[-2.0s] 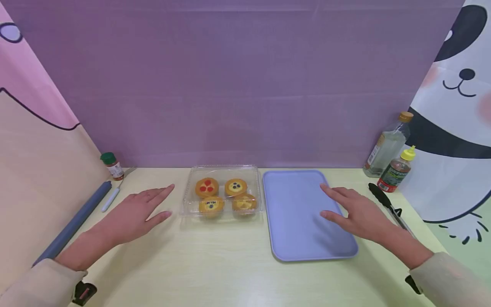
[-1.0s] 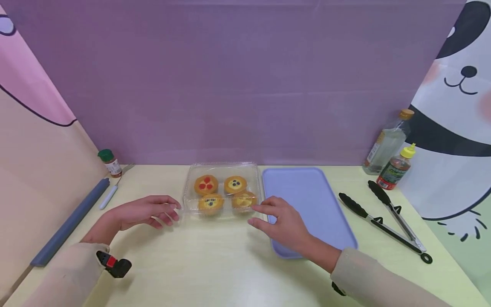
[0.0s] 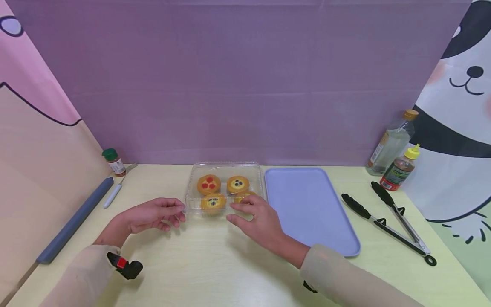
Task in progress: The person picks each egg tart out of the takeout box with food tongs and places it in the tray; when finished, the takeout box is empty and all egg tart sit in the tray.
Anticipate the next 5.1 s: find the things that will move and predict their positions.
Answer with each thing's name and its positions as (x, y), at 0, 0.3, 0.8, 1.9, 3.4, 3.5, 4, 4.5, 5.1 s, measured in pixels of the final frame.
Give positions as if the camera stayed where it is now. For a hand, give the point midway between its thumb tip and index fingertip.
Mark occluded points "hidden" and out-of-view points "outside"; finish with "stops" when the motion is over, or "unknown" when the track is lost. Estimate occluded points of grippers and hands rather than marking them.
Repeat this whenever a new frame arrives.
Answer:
clear plastic takeout box: (226, 189) (227, 188) (231, 185) (233, 184) (231, 181) stops
left hand: (178, 210) (182, 210) (188, 207) stops
right hand: (223, 211) (224, 207) (219, 206) (197, 206) (198, 198) (198, 197) (198, 196) (197, 194) (198, 191)

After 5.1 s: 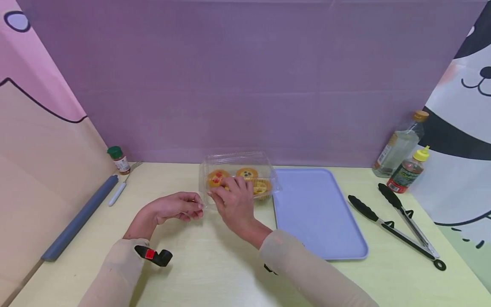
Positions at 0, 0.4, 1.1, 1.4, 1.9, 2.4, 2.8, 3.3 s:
clear plastic takeout box: (238, 180) (238, 180) (238, 179) (239, 178) (240, 175) (239, 173) (239, 171) (239, 167)
right hand: (204, 191) (203, 190) (204, 176) (206, 167) (201, 148) (198, 145) (202, 139) (206, 125)

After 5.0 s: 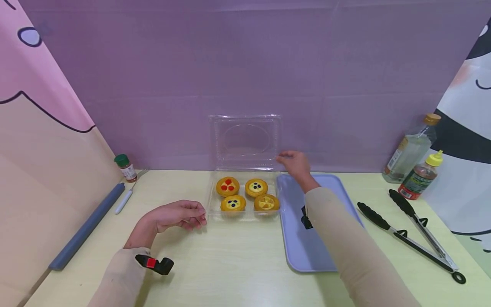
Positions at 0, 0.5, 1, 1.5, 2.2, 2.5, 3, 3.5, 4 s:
right hand: (270, 156) (267, 155) (267, 155) (275, 153) (345, 203) (376, 216) (410, 228) (409, 230) (406, 232)

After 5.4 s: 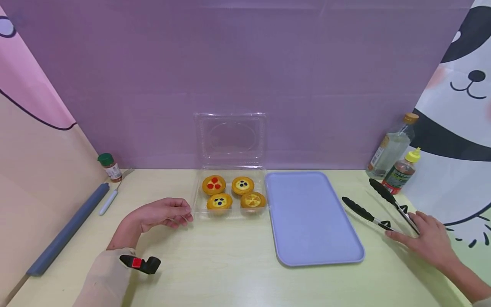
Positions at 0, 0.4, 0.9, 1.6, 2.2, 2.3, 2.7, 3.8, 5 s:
black-tipped metal tongs: (394, 219) (385, 206) (349, 197) (296, 190) (270, 187) (266, 186) (256, 185) (242, 188) (239, 188)
right hand: (387, 220) (377, 209) (343, 202) (292, 192) (265, 187) (261, 185) (250, 185) (236, 188) (232, 190)

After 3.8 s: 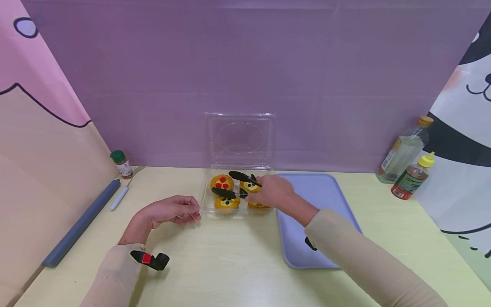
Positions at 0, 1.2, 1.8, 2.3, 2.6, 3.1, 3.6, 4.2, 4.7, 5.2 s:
black-tipped metal tongs: (250, 188) (247, 188) (247, 188) (247, 188) (248, 188) (248, 188) (249, 186) (267, 181) (297, 179) (321, 183)
egg tart with red topping: (222, 184) (222, 184) (221, 184) (221, 184) (221, 184) (221, 184) (220, 180) (235, 174) (263, 169) (288, 172)
right hand: (244, 188) (240, 190) (241, 190) (242, 191) (243, 192) (242, 192) (243, 189) (262, 184) (292, 183) (315, 186)

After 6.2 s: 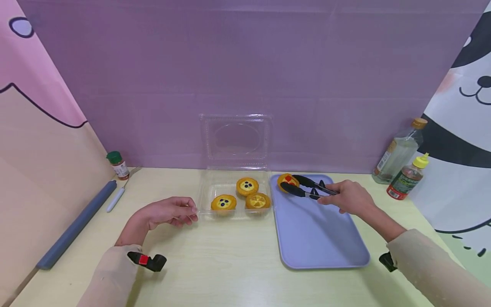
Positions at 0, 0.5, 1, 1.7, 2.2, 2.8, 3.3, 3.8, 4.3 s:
black-tipped metal tongs: (318, 190) (317, 191) (320, 190) (319, 191) (325, 184) (310, 177) (290, 184) (278, 188) (276, 188)
right hand: (312, 193) (312, 193) (314, 193) (313, 193) (320, 191) (308, 181) (287, 185) (276, 189) (273, 189)

